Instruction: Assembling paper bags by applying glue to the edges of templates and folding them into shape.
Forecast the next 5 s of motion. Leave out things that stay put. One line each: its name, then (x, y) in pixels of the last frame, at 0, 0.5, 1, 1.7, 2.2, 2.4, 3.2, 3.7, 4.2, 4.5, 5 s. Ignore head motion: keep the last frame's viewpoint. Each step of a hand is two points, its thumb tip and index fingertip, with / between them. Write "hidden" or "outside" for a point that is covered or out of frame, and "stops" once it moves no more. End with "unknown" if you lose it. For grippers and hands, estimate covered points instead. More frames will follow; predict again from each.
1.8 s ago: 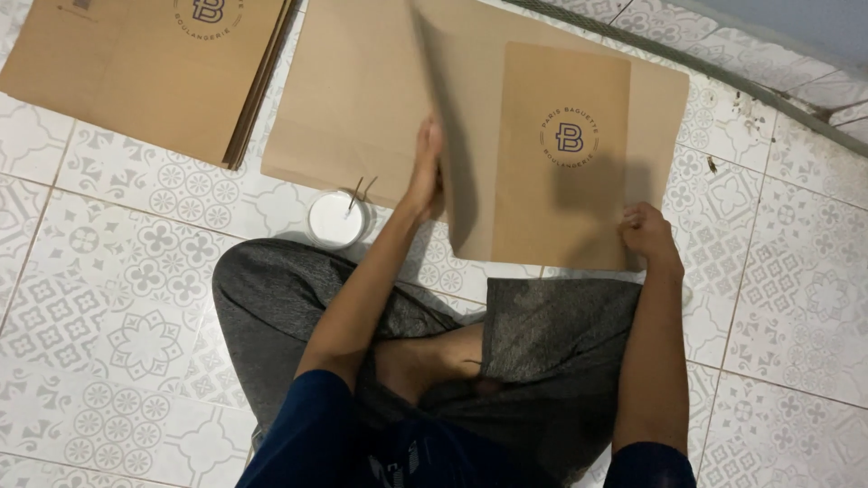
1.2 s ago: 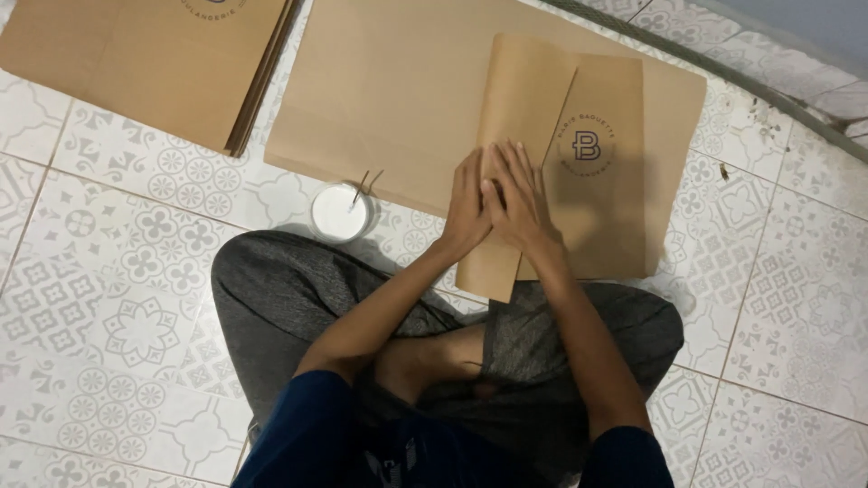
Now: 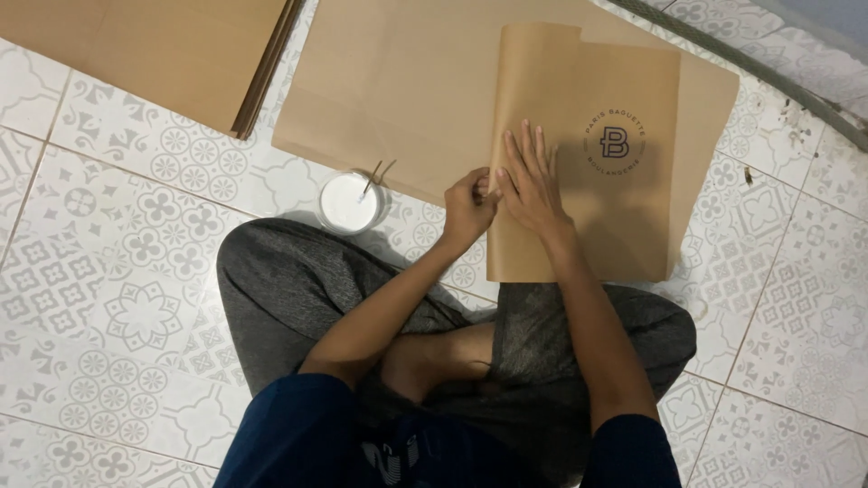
brown paper bag template with logo: (585, 159) (578, 164) (582, 166) (576, 164) (569, 165) (569, 167) (577, 170) (592, 130) stops
left hand: (504, 194)/(492, 171) (490, 205)/(487, 182) (491, 208)/(493, 186) (495, 207)/(497, 196) (490, 207)/(492, 196) (489, 204)/(492, 189) (475, 181)/(484, 153) (478, 183)/(484, 168) (482, 200)/(482, 177) (472, 240)/(476, 189) (481, 220)/(479, 227)
right hand: (497, 169)/(505, 131) (488, 174)/(495, 139) (489, 169)/(486, 139) (486, 141)/(486, 110) (469, 87)/(478, 52) (472, 86)/(479, 52) (476, 232)/(487, 187) (489, 154)/(498, 122) (487, 157)/(499, 122) (485, 157)/(498, 120) (493, 162)/(495, 143)

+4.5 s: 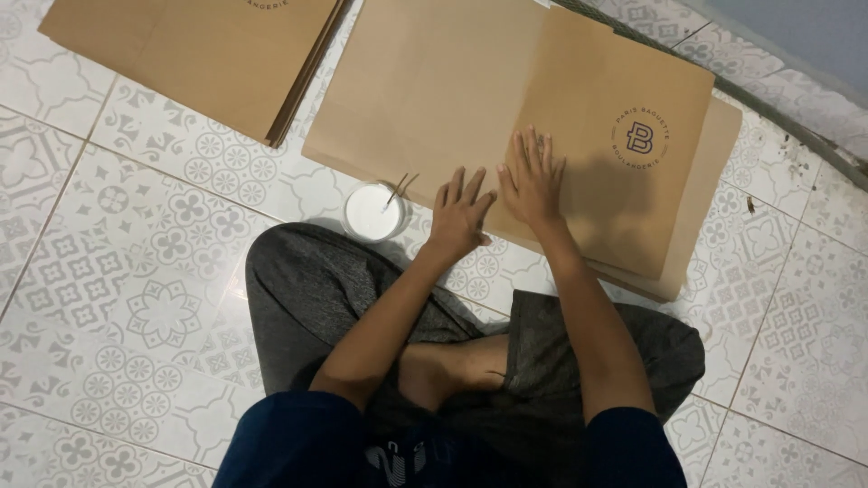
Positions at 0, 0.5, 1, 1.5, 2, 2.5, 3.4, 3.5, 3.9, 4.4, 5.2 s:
brown paper bag template with logo: (605, 146) (604, 142) (608, 148) (608, 154) (607, 158) (603, 161) (595, 178) (605, 180) (604, 181) (603, 183) (582, 185)
left hand: (486, 246)/(492, 196) (496, 227)/(493, 234) (507, 221)/(508, 232) (507, 212)/(508, 215) (508, 208)/(504, 206) (505, 210)/(505, 212) (492, 200)/(491, 204) (499, 208)/(501, 215) (497, 208)/(498, 210) (497, 203)/(499, 205) (484, 176)/(487, 175)
right hand: (502, 167)/(516, 132) (509, 171)/(512, 154) (517, 226)/(514, 223) (516, 224)/(510, 224) (515, 231)/(508, 234) (509, 229)/(503, 231) (501, 239)/(491, 243) (508, 238)/(499, 244) (503, 241)/(494, 248) (501, 245)/(492, 250) (486, 271)/(478, 279)

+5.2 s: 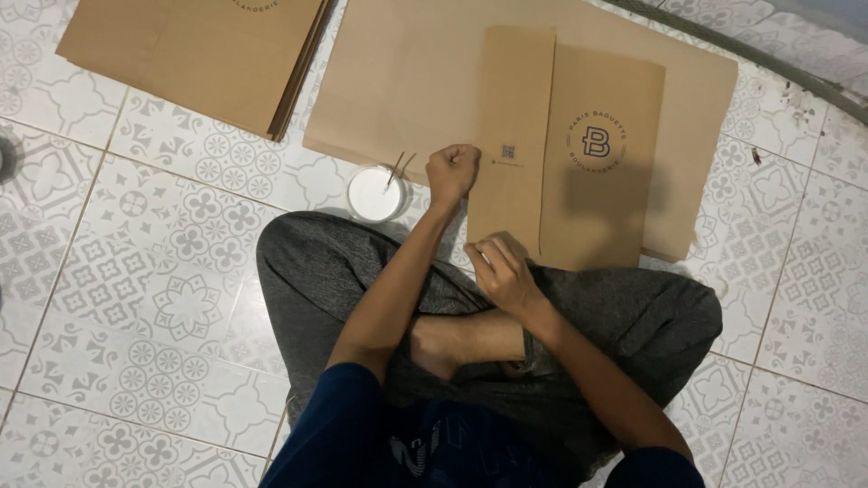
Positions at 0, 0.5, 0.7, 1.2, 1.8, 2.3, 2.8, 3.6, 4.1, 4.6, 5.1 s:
brown paper bag template with logo: (564, 149) (552, 166) (553, 168) (554, 165) (552, 147) (595, 133) (556, 123) (555, 122) (546, 120) (524, 98) (545, 89)
left hand: (471, 154)/(475, 154) (460, 138)/(464, 139) (455, 117)/(461, 120) (457, 62)/(461, 75) (443, 11)/(445, 10) (494, 157)/(477, 126) (451, 165)/(453, 133) (498, 221)/(474, 174) (470, 159)/(465, 166) (552, 192)/(553, 207) (488, 159)/(488, 121)
right hand: (473, 241)/(466, 250) (489, 283)/(475, 285) (491, 283)/(480, 287) (492, 286)/(487, 279) (487, 264)/(481, 253) (483, 201)/(476, 198) (519, 196)/(531, 173) (596, 178)/(618, 168) (562, 176)/(575, 165) (559, 218)/(598, 165) (573, 193)/(588, 156)

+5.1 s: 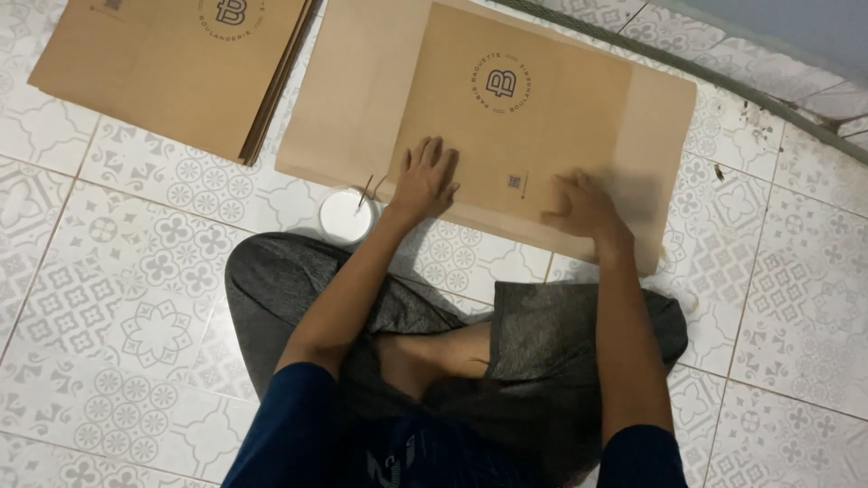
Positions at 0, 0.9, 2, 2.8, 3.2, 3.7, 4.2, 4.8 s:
brown paper bag template with logo: (510, 119) (530, 101) (513, 135) stops
thin glue applicator stick: (365, 191) (365, 191) (365, 191) (354, 176) (352, 175) (350, 174) (345, 176) (341, 177)
left hand: (455, 188)/(453, 152) (470, 160)/(480, 106) (479, 301)/(479, 271) (333, 210)/(340, 183) stops
right hand: (542, 218)/(555, 181) (571, 160)/(575, 154) (428, 185)/(430, 171) (361, 162)/(367, 160) (356, 162)/(361, 159) (353, 166)/(354, 161) (349, 168)/(345, 164) (350, 171)/(340, 166)

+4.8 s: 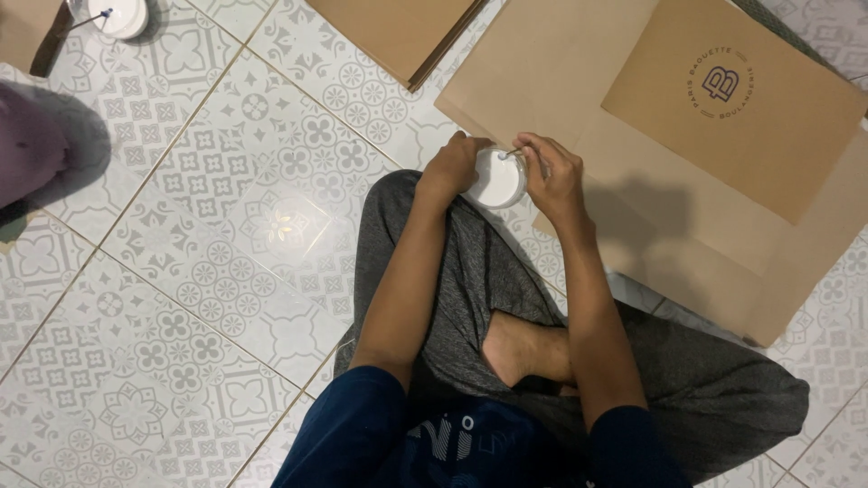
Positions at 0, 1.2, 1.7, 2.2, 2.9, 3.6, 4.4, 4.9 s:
brown paper bag template with logo: (701, 167) (725, 191) (719, 207) stops
thin glue applicator stick: (517, 150) (805, 242) (728, 209) (647, 174) (639, 173) (644, 174) (643, 173) (655, 180)
left hand: (466, 172)/(486, 146) (573, 227)/(573, 186) (589, 232)/(590, 201) (585, 207)/(600, 175) stops
right hand: (525, 147)/(518, 136) (844, 254)/(837, 254) (764, 215)/(765, 213) (667, 175)/(671, 169) (657, 173)/(661, 168) (665, 176)/(669, 169) (667, 176)/(669, 170) (673, 182)/(677, 174)

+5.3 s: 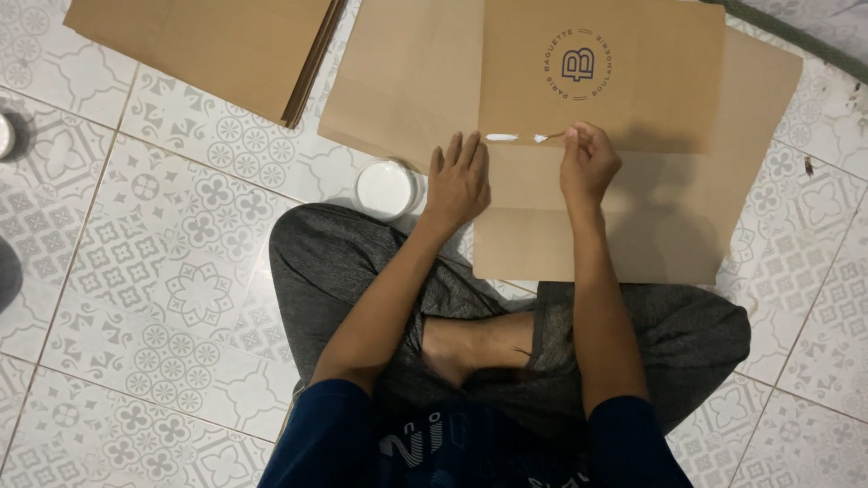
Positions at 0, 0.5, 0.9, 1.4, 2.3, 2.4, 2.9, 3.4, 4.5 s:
thin glue applicator stick: (556, 134) (512, 131) (532, 134) (593, 136) (587, 141) (608, 142) (516, 135) (536, 133) (540, 136)
right hand: (573, 130)/(577, 124) (526, 127)/(528, 119) (547, 129)/(551, 121) (614, 130)/(615, 130) (606, 135)/(605, 135) (625, 136)/(625, 137) (531, 132)/(532, 123) (553, 129)/(557, 120) (554, 131)/(556, 126)

